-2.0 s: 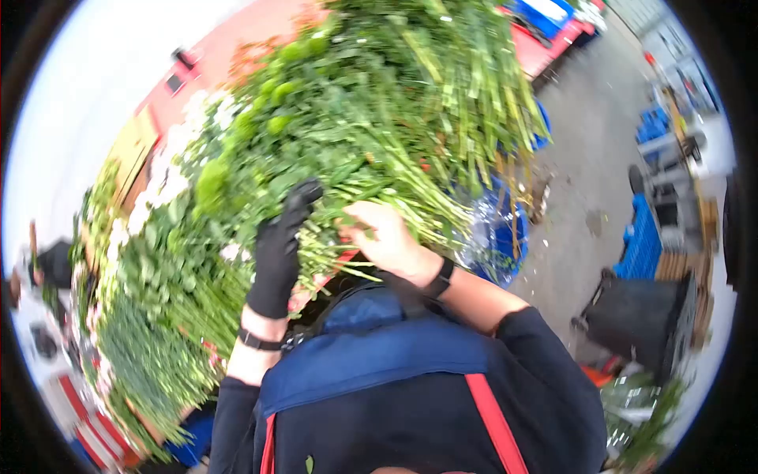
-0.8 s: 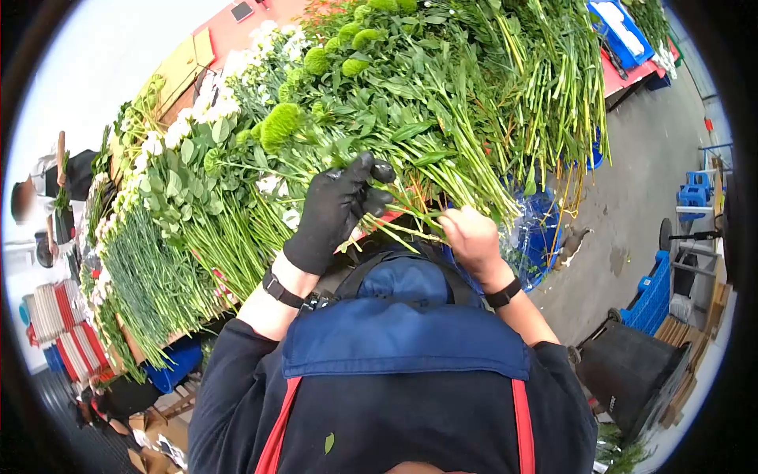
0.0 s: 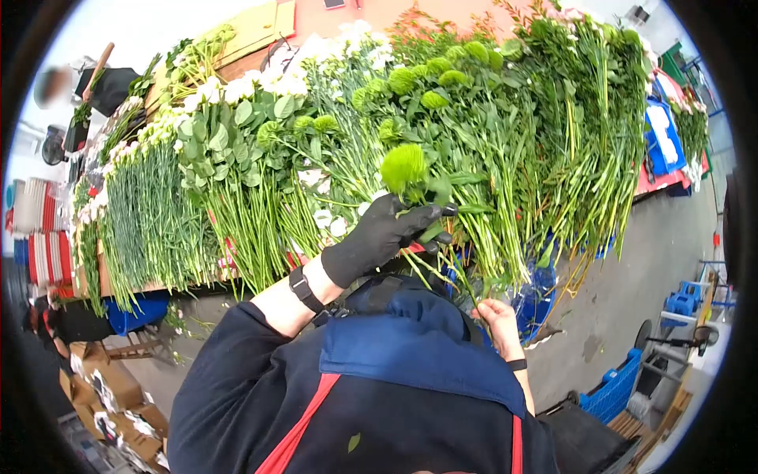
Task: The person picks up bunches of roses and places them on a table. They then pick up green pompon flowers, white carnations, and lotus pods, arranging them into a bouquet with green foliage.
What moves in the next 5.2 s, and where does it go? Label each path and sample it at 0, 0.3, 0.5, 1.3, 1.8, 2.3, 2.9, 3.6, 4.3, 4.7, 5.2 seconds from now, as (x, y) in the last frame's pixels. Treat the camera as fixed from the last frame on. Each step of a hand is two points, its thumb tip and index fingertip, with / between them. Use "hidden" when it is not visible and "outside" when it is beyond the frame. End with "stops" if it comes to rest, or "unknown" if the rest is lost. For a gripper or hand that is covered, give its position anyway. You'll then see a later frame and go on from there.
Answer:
green pompon flower stem: (404, 168) (399, 170) (413, 193) (433, 233) (402, 185) (257, 122) (283, 104) stops
green pompon flower stem: hidden hidden hidden hidden hidden (434, 63) (449, 44) (401, 118) (316, 109) (383, 135) (338, 124)
left hand: (436, 211)/(445, 203) (425, 215)/(439, 195) (430, 235)/(437, 219) (413, 236)/(424, 246) (406, 228)/(414, 205) (286, 130)/(287, 132) (392, 141)/(399, 142) (442, 189)/(444, 188) (380, 146)/(388, 156) (436, 195)/(439, 203) (404, 192)/(411, 199)
right hand: (480, 305)/(477, 303) (490, 293)/(486, 298) (497, 289)/(503, 282) (452, 235)/(455, 209) (438, 215)/(439, 188) (494, 202)/(500, 198) (501, 233)/(508, 235) (439, 220)/(445, 210) (464, 276)/(480, 242) (450, 221)/(449, 215) (488, 286)/(500, 282)

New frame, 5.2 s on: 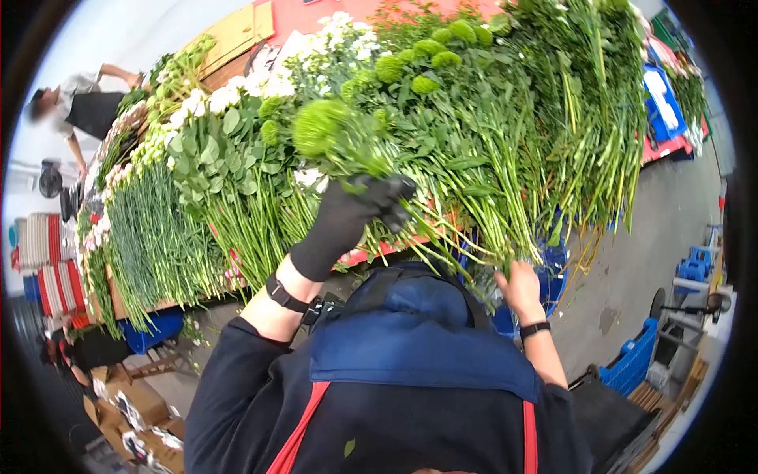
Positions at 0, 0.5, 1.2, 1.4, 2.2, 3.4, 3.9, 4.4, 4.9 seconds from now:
green pompon flower stem: (321, 127) (470, 224) (406, 208) (299, 134) (253, 136) stops
green pompon flower stem: hidden hidden hidden hidden (377, 145) (363, 155) (306, 151) (357, 159) (362, 170)
left hand: (401, 189)/(409, 194) (465, 254)/(479, 230) (413, 239)/(425, 229) (331, 177)/(342, 173) (391, 166)/(401, 167) (409, 176)/(412, 171) (373, 164)/(383, 158) (411, 183)/(413, 168) (406, 198)/(413, 190)
right hand: (498, 271)/(511, 266) (468, 219)/(476, 181) (421, 196)/(412, 165) (453, 169)/(452, 160) (478, 213)/(484, 207) (446, 209)/(447, 206) (498, 227)/(505, 236) (426, 211)/(434, 201) (476, 227)/(482, 189)

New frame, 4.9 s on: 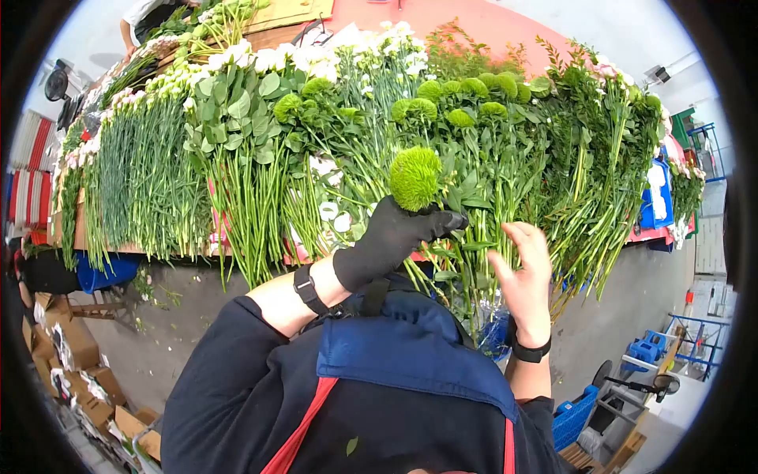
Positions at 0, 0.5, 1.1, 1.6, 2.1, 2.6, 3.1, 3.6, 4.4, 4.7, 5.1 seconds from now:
green pompon flower stem: (416, 178) (435, 204) (415, 191) (454, 207) (449, 207) (453, 210) (440, 203) (447, 211) (409, 175) (389, 179) (417, 215)
left hand: (451, 216)/(453, 211) (454, 242)/(450, 236) (455, 240)/(456, 225) (456, 257)/(460, 242) (449, 244)/(454, 232) (457, 239)/(461, 238) (450, 237)/(454, 232) (454, 242)/(460, 235) (425, 218)/(429, 213) (408, 222)/(411, 216) (425, 247)/(425, 227)
right hand: (491, 258)/(507, 227) (462, 233)/(465, 229) (489, 288)/(493, 282) (471, 243)/(475, 235) (468, 245)/(473, 243) (481, 230)/(486, 226) (491, 238)/(500, 219) (520, 205)/(522, 199) (433, 275)/(423, 267) (428, 256)/(426, 242) (410, 230)/(430, 186)

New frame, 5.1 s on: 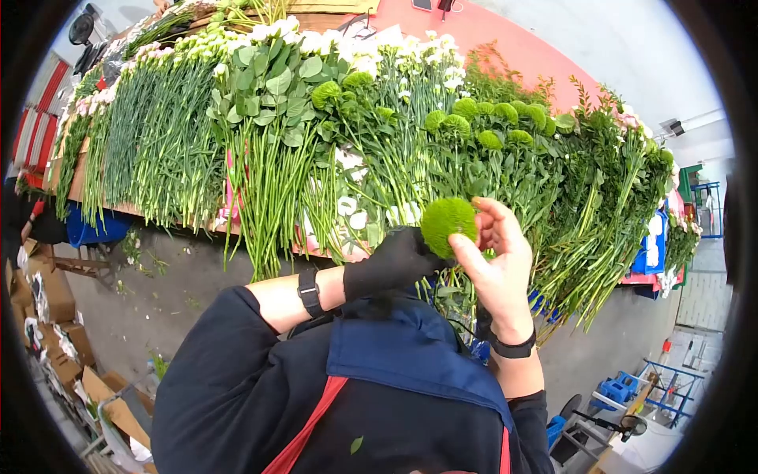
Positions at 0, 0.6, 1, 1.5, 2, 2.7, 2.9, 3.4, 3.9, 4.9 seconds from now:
green pompon flower stem: (450, 226) (460, 234) (454, 215) (341, 70) stops
green pompon flower stem: (456, 126) (456, 126) (456, 126) (456, 126) (460, 127) (460, 138) (464, 143) (472, 190) (421, 182) (383, 134)
left hand: (452, 259)/(452, 239) (445, 230)/(458, 218) (432, 210)/(449, 196) (336, 66)/(339, 63) (439, 164)/(436, 165) (459, 183)/(457, 186) (461, 194)/(459, 196) (467, 240)/(464, 230) (431, 223)/(434, 214) (397, 186)/(405, 188)
right hand: (454, 241)/(477, 203) (479, 232)/(481, 214) (483, 231)/(479, 207) (479, 247)/(483, 242) (458, 226)/(463, 225) (463, 268)/(469, 263) (454, 276)/(464, 269) (449, 272)/(432, 271) (445, 266)/(438, 271) (420, 264)/(416, 252)

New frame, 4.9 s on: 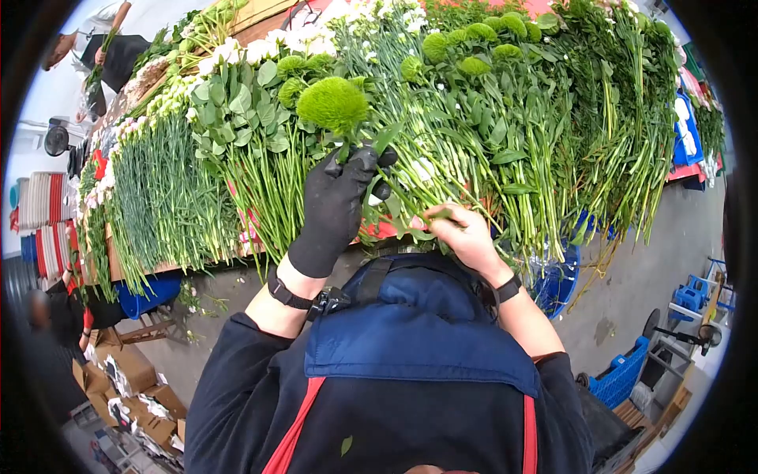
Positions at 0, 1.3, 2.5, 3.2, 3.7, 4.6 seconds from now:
green pompon flower stem: (333, 105) (433, 197) (286, 57) (271, 86) stops
green pompon flower stem: hidden hidden hidden (489, 32) (449, 51) (500, 142)
left hand: (364, 152)/(380, 149) (415, 225)/(427, 193) (321, 95)/(330, 99) (407, 115)/(401, 102) (504, 98)/(504, 96) (514, 191)/(523, 166)
right hand: (438, 222)/(432, 210) (440, 192)/(443, 151) (473, 151)/(476, 140) (554, 177)/(559, 167) (543, 229)/(547, 218) (548, 235)/(552, 239)

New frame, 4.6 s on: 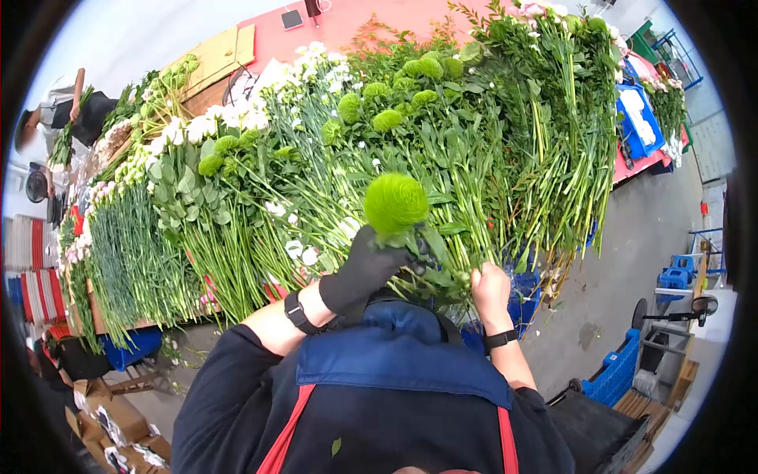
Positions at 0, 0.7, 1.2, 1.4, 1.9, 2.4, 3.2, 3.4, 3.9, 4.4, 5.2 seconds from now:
green pompon flower stem: (396, 204) (408, 265) (366, 279) (364, 272) (221, 147) (229, 150) stops
bunch of green pompon flowers: (426, 154) (426, 154) (426, 154) (426, 154) (426, 154) (435, 164) (439, 162) (438, 160) (444, 149) (449, 156) (443, 138)
left hand: (406, 251)/(412, 227) (383, 293)/(408, 249) (328, 289)/(365, 248) (344, 306)/(369, 268) (241, 189)/(248, 184) (274, 219)/(282, 209) (442, 213)/(449, 219) (442, 215)/(450, 216) (419, 212)/(427, 215) (437, 189)/(441, 188) (426, 160)/(420, 150)
right hand: (476, 273)/(482, 276) (411, 275)/(419, 234) (376, 284)/(379, 245) (373, 277)/(376, 238) (366, 279)/(375, 252) (459, 253)/(495, 234) (453, 253)/(487, 222) (451, 256)/(485, 221) (489, 238)/(506, 203) (456, 253)/(492, 216) (463, 221)/(481, 204)

